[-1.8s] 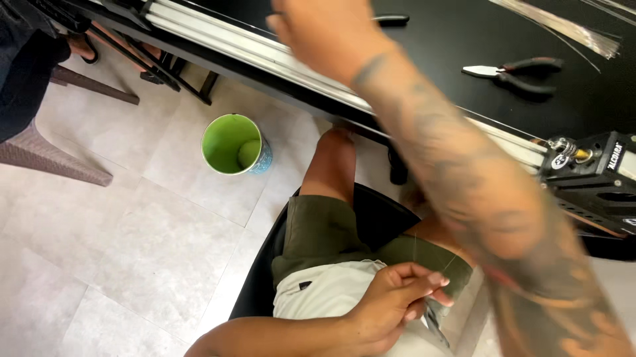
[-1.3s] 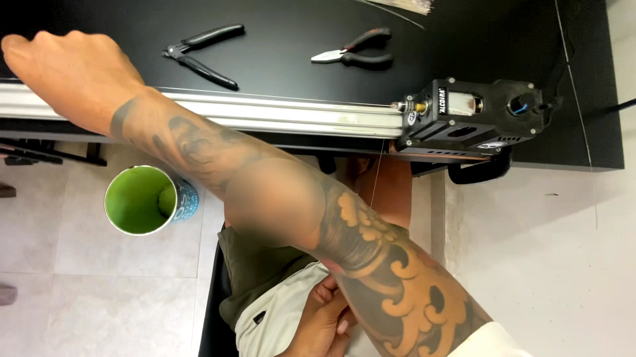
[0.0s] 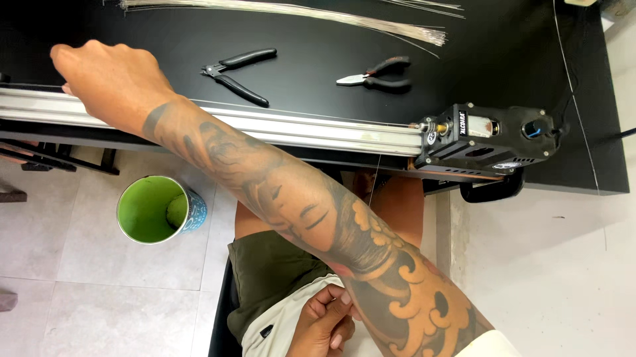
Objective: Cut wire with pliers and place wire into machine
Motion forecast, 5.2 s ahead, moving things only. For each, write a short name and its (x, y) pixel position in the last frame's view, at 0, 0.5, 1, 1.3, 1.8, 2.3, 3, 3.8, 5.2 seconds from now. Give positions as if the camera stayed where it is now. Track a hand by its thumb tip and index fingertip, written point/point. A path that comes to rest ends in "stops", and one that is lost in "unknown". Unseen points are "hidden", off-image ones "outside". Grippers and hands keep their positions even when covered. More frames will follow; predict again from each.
thin wire strand: (374, 188) (364, 179) hidden hidden hidden hidden hidden hidden (254, 259)
left hand: (348, 291)/(348, 306) (336, 291)/(337, 305) (325, 291)/(328, 303) (320, 292)/(324, 302) (311, 295)/(317, 304) (301, 298)/(307, 305) (288, 301)/(296, 308) (272, 305)/(278, 311) (238, 306)/(246, 313)
right hand: (74, 84)/(83, 79) (67, 84)/(75, 78) (59, 85)/(69, 78) (56, 86)/(65, 78) (48, 85)/(58, 76) (43, 85)/(55, 76) (39, 82)/(54, 78) (35, 80)/(52, 79) (45, 84)/(56, 76)

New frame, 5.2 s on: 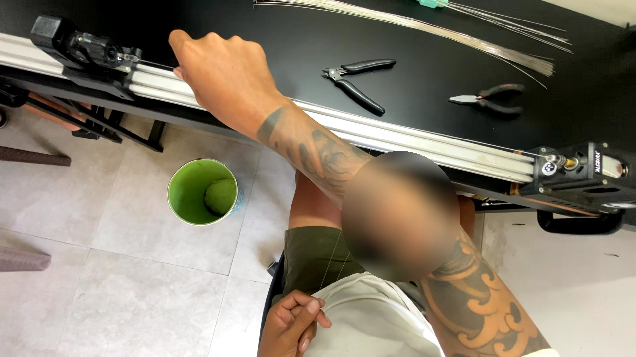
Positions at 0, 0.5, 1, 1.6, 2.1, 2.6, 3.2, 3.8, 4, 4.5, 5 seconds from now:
thin wire strand: (331, 258) (325, 252) (314, 250) (304, 248) (296, 244) (287, 241) (278, 229) (272, 220) (271, 216) (267, 215) (266, 209)
left hand: (316, 302)/(321, 309) (307, 303)/(310, 312) (296, 302)/(300, 309) (282, 301)/(288, 307) (274, 298)/(279, 306) (264, 297)/(270, 304) (252, 294)/(259, 301) (242, 293)/(249, 298) (238, 290)/(246, 297) (235, 287)/(242, 293) (234, 284)/(240, 288)
right hand: (184, 68)/(197, 62) (188, 68)/(201, 66) (188, 71)/(200, 65) (188, 72)/(199, 66) (185, 74)/(198, 67) (187, 72)/(195, 71) (221, 73)/(194, 78) (229, 83)/(193, 81) (229, 85)/(192, 82) (224, 80)/(190, 83) (221, 51)/(224, 35)

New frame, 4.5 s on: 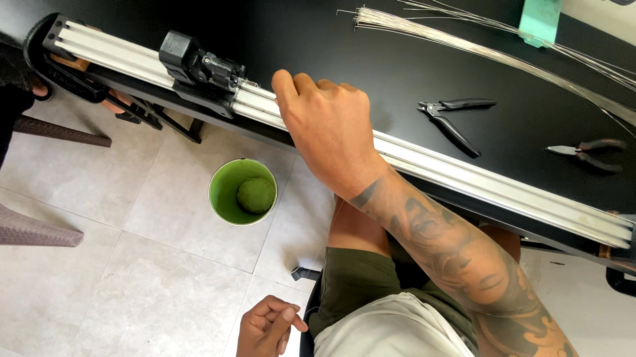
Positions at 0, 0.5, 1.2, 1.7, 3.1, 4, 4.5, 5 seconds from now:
long silver wire: (437, 153) (437, 153) (381, 134) (373, 130) (338, 116) (317, 108) (306, 105) (300, 102)
thin wire strand: (326, 236) (325, 230) (324, 224) (319, 220) (295, 206) (279, 196) (270, 188) (263, 180)
left hand: (292, 308)/(297, 315) (291, 304)/(295, 309) (288, 299)/(294, 303) (283, 291)/(289, 294) (259, 275)/(266, 279) (246, 261)/(253, 266) (241, 250)/(247, 253) (237, 236)/(244, 240)
right hand: (330, 111)/(302, 114) (347, 88)/(362, 78) (394, 133)/(398, 140) (383, 128)/(389, 135) (341, 112)/(351, 119) (314, 105)/(328, 110) (304, 101)/(317, 105) (296, 98)/(308, 102)

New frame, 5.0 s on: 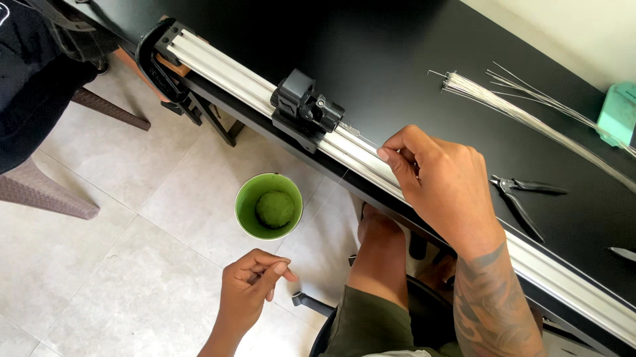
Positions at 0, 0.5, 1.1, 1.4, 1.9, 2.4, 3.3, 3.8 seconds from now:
black wire cutters: (523, 197) (523, 197) (523, 197) (523, 197) (523, 197) (523, 197) (495, 168) (394, 130)
long silver wire: (380, 149) (377, 148) (384, 153) (472, 205) (516, 237) (503, 232) (484, 222) (449, 196)
thin wire strand: (318, 212) (319, 202) (318, 190) hidden hidden hidden hidden hidden
left hand: (283, 264)/(287, 268) (290, 242)/(294, 245) (295, 219)/(298, 224) (305, 215)/(309, 217) (428, 181)/(422, 167) outside (419, 181)/(422, 177) (369, 151)/(373, 148)
right hand: (387, 150)/(397, 156) (385, 148)/(394, 155) (394, 155)/(404, 161) (483, 212)/(485, 216) outside outside (522, 191)/(500, 150) (390, 137)/(393, 137)

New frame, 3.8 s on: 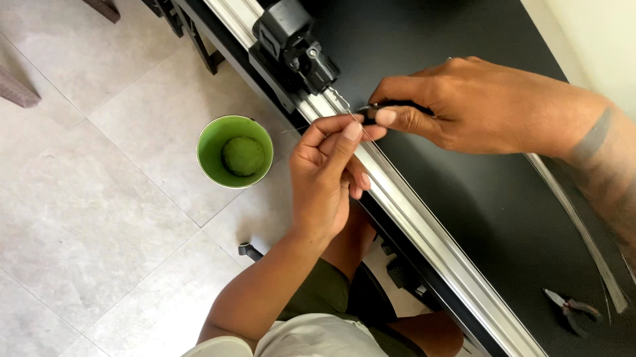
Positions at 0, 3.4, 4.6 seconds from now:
black wire cutters: (390, 111) (555, 342) outside
long silver wire: (422, 203) (462, 109) (631, 207)
left hand: (353, 127)/(359, 125) (472, 3)/outside (537, 101)/(537, 106)
right hand: (382, 117)/(386, 118) (576, 340)/(569, 340) outside

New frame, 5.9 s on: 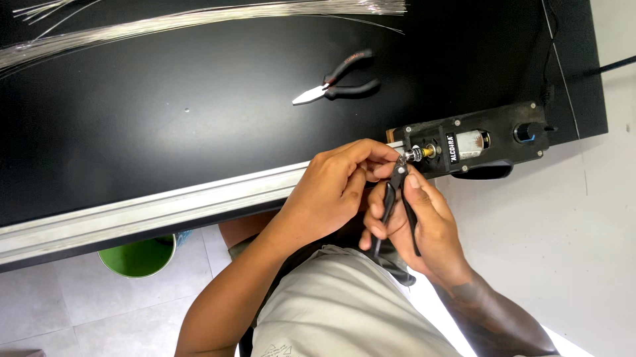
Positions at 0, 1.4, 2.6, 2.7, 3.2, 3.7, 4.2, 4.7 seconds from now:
black wire cutters: (396, 196) (136, 276) outside outside outside outside outside (157, 131)
left hand: (353, 169)/(392, 161) (216, 283)/(222, 281) outside outside outside outside outside outside
right hand: (407, 177)/(373, 176) (130, 288)/(104, 283) outside outside outside outside outside (89, 89)/(94, 77)

